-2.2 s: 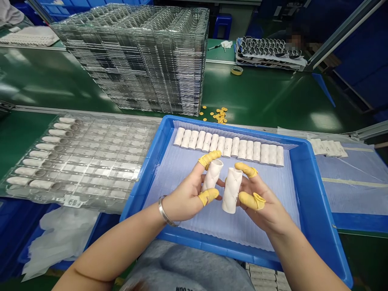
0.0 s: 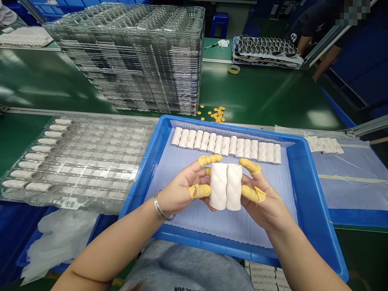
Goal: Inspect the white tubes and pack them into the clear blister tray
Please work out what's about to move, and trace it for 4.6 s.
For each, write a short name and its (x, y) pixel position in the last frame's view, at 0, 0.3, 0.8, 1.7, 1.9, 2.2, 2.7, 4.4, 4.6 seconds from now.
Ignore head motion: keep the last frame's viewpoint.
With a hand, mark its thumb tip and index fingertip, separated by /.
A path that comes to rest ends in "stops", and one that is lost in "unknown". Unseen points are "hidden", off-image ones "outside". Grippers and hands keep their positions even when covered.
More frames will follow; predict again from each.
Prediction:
white tube: (218, 186) (218, 185) (217, 185) (224, 193) (223, 193) (221, 190) (192, 175) outside hidden
white tube: (234, 187) (233, 188) (232, 187) (242, 190) (241, 192) (238, 190) (220, 186) hidden hidden
left hand: (215, 191)/(221, 158) (217, 191)/(222, 159) (219, 193)/(223, 160) (221, 199)/(236, 185) (221, 199)/(236, 186) (219, 198)/(229, 185) (217, 192)/(206, 167) (27, 163)/(39, 153) (38, 176)/(41, 171)
right hand: (244, 184)/(241, 161) (242, 188)/(237, 162) (239, 191)/(236, 162) (230, 193)/(232, 180) (230, 195)/(233, 181) (228, 195)/(232, 178) (217, 191)/(220, 173) unknown

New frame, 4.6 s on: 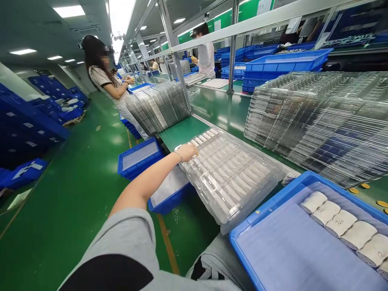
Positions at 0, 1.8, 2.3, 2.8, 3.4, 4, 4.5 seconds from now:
white tube: (313, 202) (313, 202) (313, 202) (317, 209) (332, 211) outside outside
left hand: (196, 159)/(197, 157) (201, 155)/(201, 149) (210, 155)/(210, 147) (321, 216)/(327, 204) (348, 224)/(350, 204) unknown

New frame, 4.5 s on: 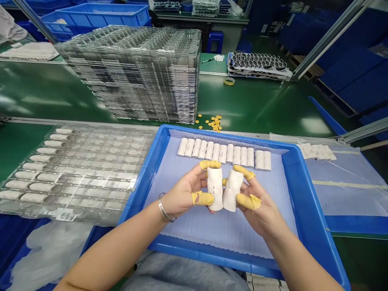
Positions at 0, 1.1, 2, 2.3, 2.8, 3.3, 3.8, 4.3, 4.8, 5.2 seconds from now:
white tube: (232, 190) (233, 195) (234, 199) (235, 198) (234, 197) (233, 195) (231, 195) (230, 197) (233, 196) (233, 195)
left hand: (218, 202)/(221, 168) (217, 203)/(225, 169) (217, 199)/(224, 167) (217, 198)/(225, 168) (216, 195)/(222, 167) (216, 197)/(222, 166) (218, 203)/(220, 170) (217, 199)/(219, 172) stops
right hand: (237, 193)/(232, 168) (242, 195)/(236, 170) (243, 199)/(238, 172) (243, 197)/(239, 172) (242, 197)/(236, 170) (240, 193)/(237, 169) (239, 194)/(237, 171) (236, 198)/(234, 174) (240, 194)/(238, 170) (242, 197)/(240, 170)

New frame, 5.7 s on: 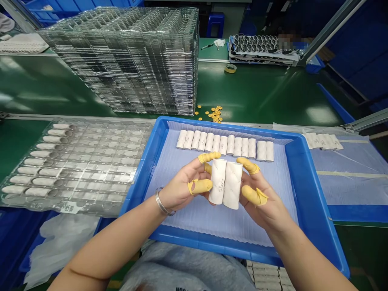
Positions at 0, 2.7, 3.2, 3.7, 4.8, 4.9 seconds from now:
white tube: (217, 182) (58, 164) hidden hidden (50, 161) (50, 161)
white tube: (232, 185) hidden (65, 150) (59, 154) stops
white tube: (252, 148) hidden hidden (250, 149) (215, 177) (215, 177)
white tube: (261, 150) hidden hidden (262, 150) (235, 172) (233, 176)
left hand: (216, 186)/(221, 156) (58, 157)/(58, 148) (74, 153)/(73, 147) (94, 142)/(97, 130) (218, 184)/(218, 153) (218, 188)/(218, 154)

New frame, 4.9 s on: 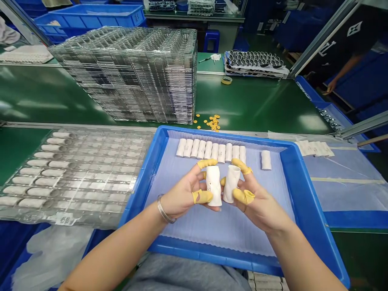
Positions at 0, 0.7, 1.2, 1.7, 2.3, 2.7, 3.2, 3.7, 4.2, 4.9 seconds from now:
white tube: (214, 186) (215, 187) (214, 189) (216, 189) (214, 191) (217, 193) (214, 191) stops
white tube: (231, 184) (229, 187) (228, 190) (230, 190) (228, 191) (229, 191) (228, 192) (228, 190) stops
left hand: (218, 197)/(217, 163) (215, 199)/(216, 163) (214, 196)/(216, 166) (213, 194)/(216, 164) (215, 196)/(216, 166) (218, 201)/(220, 171) (216, 199)/(217, 167) (216, 198)/(217, 166) (212, 193)/(215, 163) (211, 187)/(215, 164)
right hand: (234, 187)/(231, 159) (234, 186)/(229, 164) (234, 191)/(231, 166) (236, 189)/(233, 164) (235, 193)/(233, 165) (228, 196)/(230, 167) (234, 190)/(229, 167) (234, 187)/(231, 166) (235, 187)/(233, 166) (232, 193)/(231, 166)

